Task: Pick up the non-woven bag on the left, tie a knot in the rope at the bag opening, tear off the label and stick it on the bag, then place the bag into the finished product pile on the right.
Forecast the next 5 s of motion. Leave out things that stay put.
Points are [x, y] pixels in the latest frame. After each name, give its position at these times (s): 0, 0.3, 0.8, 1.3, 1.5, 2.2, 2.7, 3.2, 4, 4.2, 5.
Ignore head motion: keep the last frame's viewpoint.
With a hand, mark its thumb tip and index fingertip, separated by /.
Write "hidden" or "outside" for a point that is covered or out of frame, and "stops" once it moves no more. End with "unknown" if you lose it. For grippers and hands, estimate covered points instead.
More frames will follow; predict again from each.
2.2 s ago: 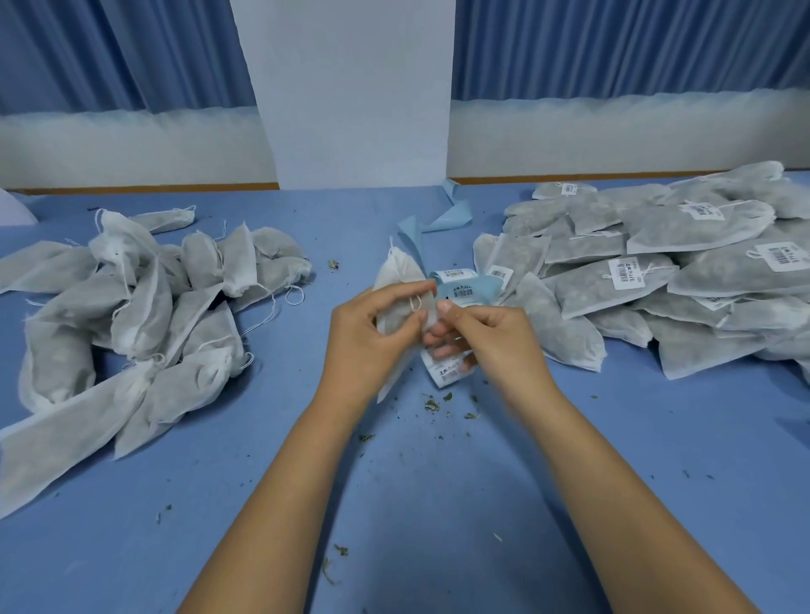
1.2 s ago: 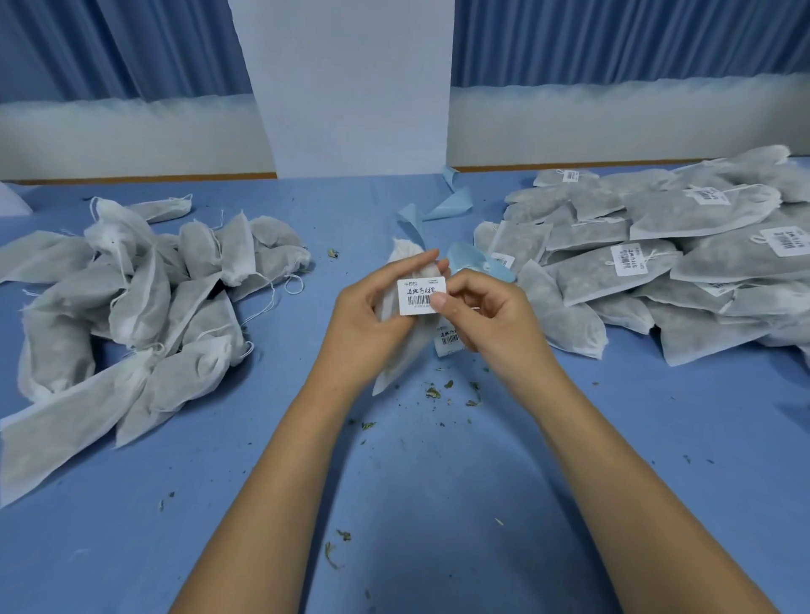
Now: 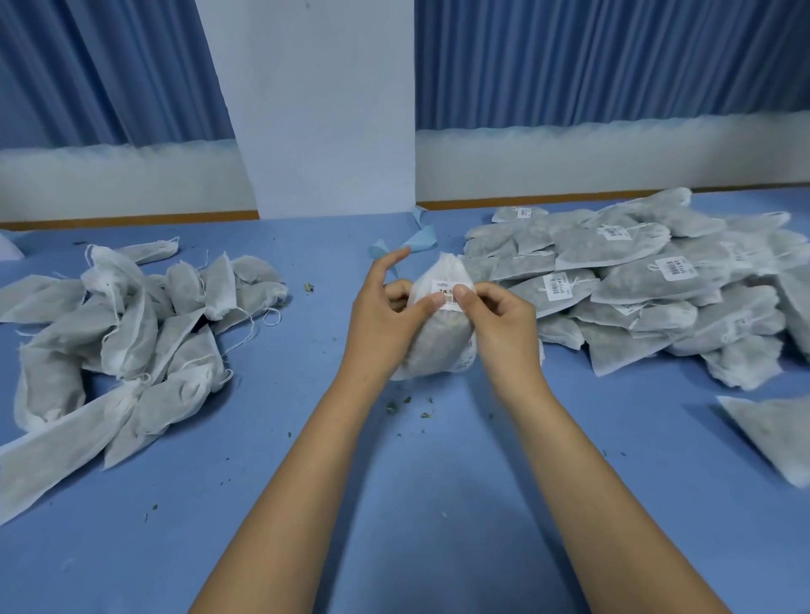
white non-woven drawstring bag: [439, 323] [499, 323] [644, 219] stops
white non-woven drawstring bag: [162, 408] [162, 408] [162, 408] [162, 408] [162, 408] [305, 354] [368, 340] [372, 350] [342, 344] [342, 354] [351, 356]
white barcode label: [447, 296] [521, 290] hidden hidden hidden hidden hidden hidden hidden hidden hidden
left hand: [442, 295]/[415, 250] [510, 289]/[478, 258] [577, 274]/[561, 260] [413, 302]/[425, 291] [269, 357]/[237, 328] [340, 331]/[349, 315] [388, 342]/[381, 318] [357, 337]/[386, 323] [377, 330]/[375, 337] [365, 344]/[376, 348] [395, 353]/[397, 350]
right hand: [456, 288]/[452, 307] [519, 329]/[510, 326] [609, 263]/[594, 266] [412, 323]/[404, 322] [332, 359]/[327, 363] [350, 355]/[334, 304] [397, 330]/[398, 331] [400, 332]/[390, 334] [412, 325]/[407, 335] [425, 313]/[422, 320] [401, 326]/[396, 334]

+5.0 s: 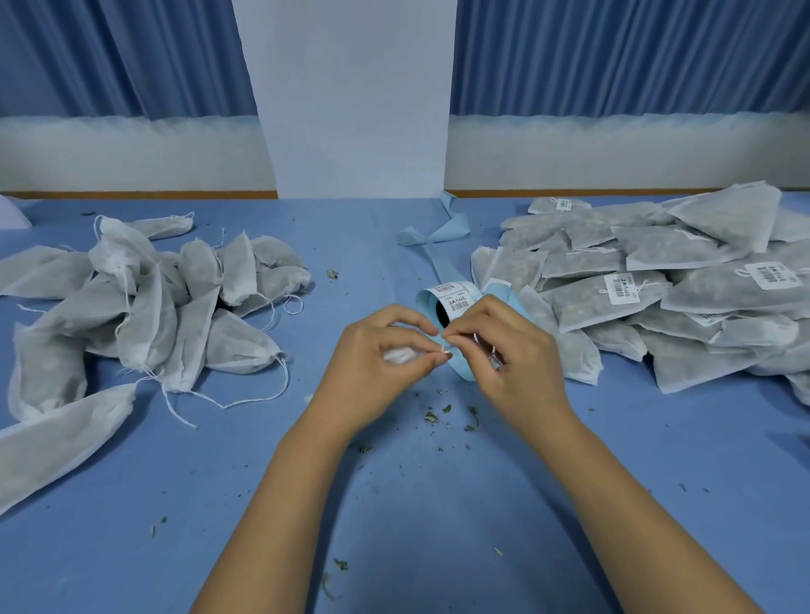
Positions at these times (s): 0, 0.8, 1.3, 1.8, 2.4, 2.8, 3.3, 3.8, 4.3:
white non-woven drawstring bag: [395, 358] [388, 349] [386, 386] [374, 383] [383, 374] [399, 354] [400, 314] [464, 334] [371, 291]
white barcode label: hidden hidden hidden [494, 330] [494, 330] [494, 330] [484, 332] [472, 352] [391, 297]
white barcode label: hidden hidden hidden [499, 355] [499, 355] [499, 355] [489, 358] [469, 377] [469, 357]
left hand: [443, 357]/[447, 354] [425, 328]/[430, 341] [429, 329]/[439, 343] [425, 358]/[427, 341] [363, 302]/[387, 316] [422, 316]/[422, 297] [389, 322]/[398, 323] [470, 357]/[464, 340] [373, 291]/[382, 275]
right hand: [454, 327]/[447, 335] [438, 337]/[440, 349] [438, 330]/[449, 328] [512, 298]/[505, 309] [399, 366]/[395, 371] [410, 358]/[409, 361] [489, 355]/[488, 343] [477, 351]/[463, 365] [483, 338]/[483, 349]

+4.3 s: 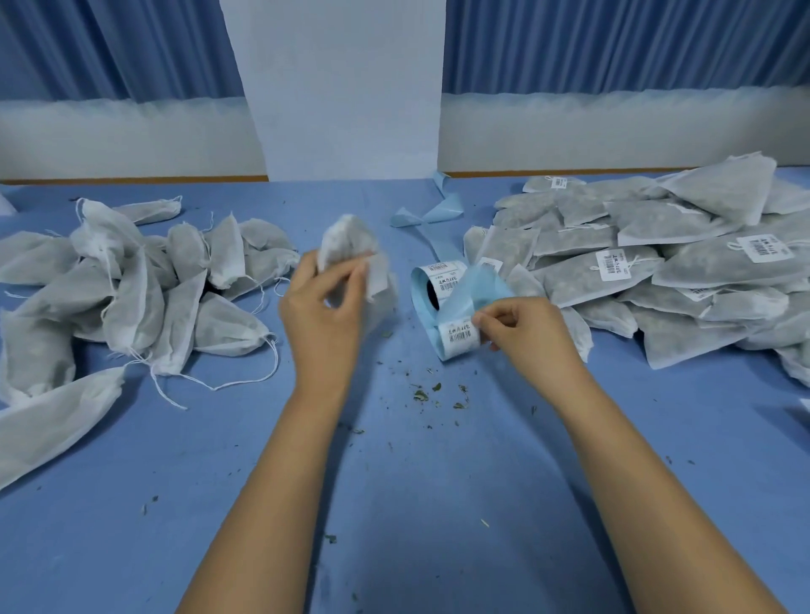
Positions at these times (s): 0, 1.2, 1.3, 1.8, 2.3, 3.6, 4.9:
white non-woven drawstring bag: [356, 268] [408, 278] [403, 279] [420, 300] [429, 309] [625, 186] [625, 186]
white non-woven drawstring bag: [229, 327] [229, 327] [229, 327] [229, 327] [229, 327] [229, 327] [366, 343]
white barcode label: [376, 275] [441, 316] [478, 298] [431, 310] [430, 312] [635, 170] [635, 170]
left hand: [359, 270]/[368, 253] [447, 317]/[424, 272] [438, 311]/[416, 268] [425, 313]/[441, 282] [433, 310]/[437, 266] [381, 297]/[349, 281] [378, 308]/[384, 319]
right hand: [472, 317]/[472, 328] [453, 318]/[453, 331] [491, 305]/[491, 312] [439, 307]/[450, 321] [434, 303]/[452, 289] [516, 291]/[513, 293] [402, 321]/[409, 312]

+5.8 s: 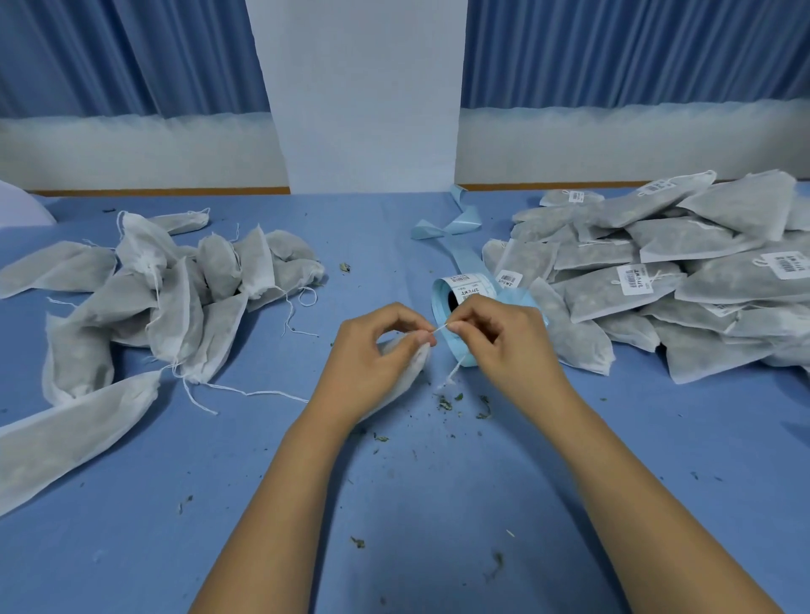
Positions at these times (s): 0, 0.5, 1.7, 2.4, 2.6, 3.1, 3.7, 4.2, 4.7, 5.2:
white non-woven drawstring bag: [399, 373] [382, 394] [387, 388] [394, 398] [391, 402] [385, 406] [383, 371] [377, 343] [390, 315] [469, 325]
left hand: [424, 333]/[431, 338] [425, 321]/[438, 322] [417, 316]/[419, 322] [424, 320]/[436, 332] [435, 319]/[447, 319] [424, 341]/[437, 298] [391, 306]/[406, 315] [360, 286]/[365, 262] [395, 323]/[406, 320] [476, 356]/[472, 345]
right hand: [450, 325]/[451, 336] [450, 324]/[446, 332] [423, 328]/[429, 336] [429, 327]/[434, 324] [449, 314]/[443, 318] [473, 301]/[463, 310] [472, 290]/[462, 294] [394, 360]/[390, 362] [492, 369]/[493, 356] [488, 358]/[482, 353]

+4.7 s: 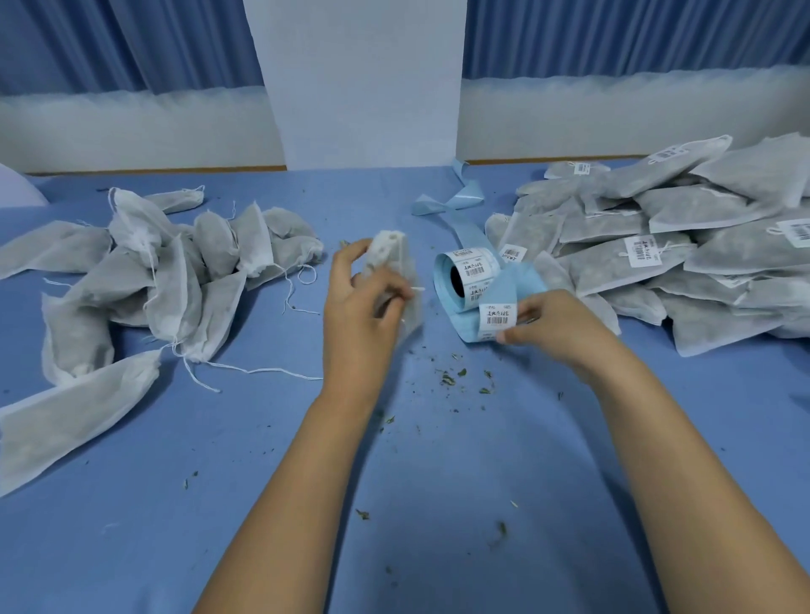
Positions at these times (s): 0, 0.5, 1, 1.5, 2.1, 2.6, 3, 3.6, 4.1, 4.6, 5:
white non-woven drawstring bag: [391, 289] [466, 301] [445, 295] [417, 272] [402, 291] [433, 304] [433, 313] [533, 290] [677, 174] stops
white barcode label: [497, 318] [486, 318] [473, 332] [460, 294] [482, 269] [445, 296] [440, 301] [559, 281] [625, 214] [690, 150] [690, 150]
left hand: [396, 298]/[408, 295] [479, 331]/[475, 320] [461, 307]/[463, 312] [439, 281]/[438, 278] [417, 286]/[426, 260] [457, 314]/[460, 261] [433, 290]/[448, 266] [552, 256]/[574, 235] [607, 241]/[602, 217] [402, 285]/[417, 274] [288, 272]/[282, 254]
right hand: [495, 344]/[497, 331] [491, 333]/[485, 328] [487, 327]/[477, 329] [469, 267]/[456, 302] [499, 266]/[510, 279] [449, 294]/[468, 305] [443, 291]/[461, 293] [565, 320]/[561, 307] [623, 264]/[623, 266] [424, 314]/[414, 322] [415, 320]/[408, 329]

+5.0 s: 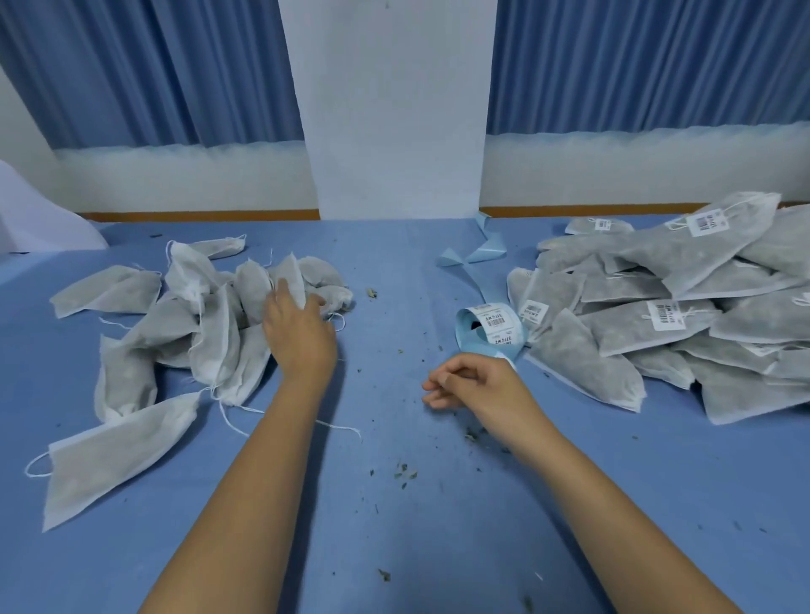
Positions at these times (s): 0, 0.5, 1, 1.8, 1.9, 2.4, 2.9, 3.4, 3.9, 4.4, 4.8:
white non-woven drawstring bag: [290, 284] [377, 326] [430, 364] [436, 375] [431, 373] [416, 426] [417, 418] [426, 409] [429, 409] [435, 415] [436, 418]
left hand: [320, 321]/[315, 303] [387, 325]/[403, 315] [452, 343]/[468, 335] [460, 350]/[470, 353] [457, 350]/[467, 363] [455, 348]/[468, 357] [465, 376]/[469, 375] [446, 343]/[459, 350] [445, 341]/[455, 352] [452, 342]/[465, 354] [457, 354]/[476, 360]
right hand: [440, 375]/[433, 384] [441, 364]/[438, 347] [455, 359]/[460, 353] [485, 341]/[479, 349] [509, 331]/[501, 338] [497, 336]/[496, 343] [478, 342]/[475, 355] [452, 364]/[454, 376] [484, 334]/[485, 344] [464, 347]/[469, 347] [479, 345]/[474, 355]

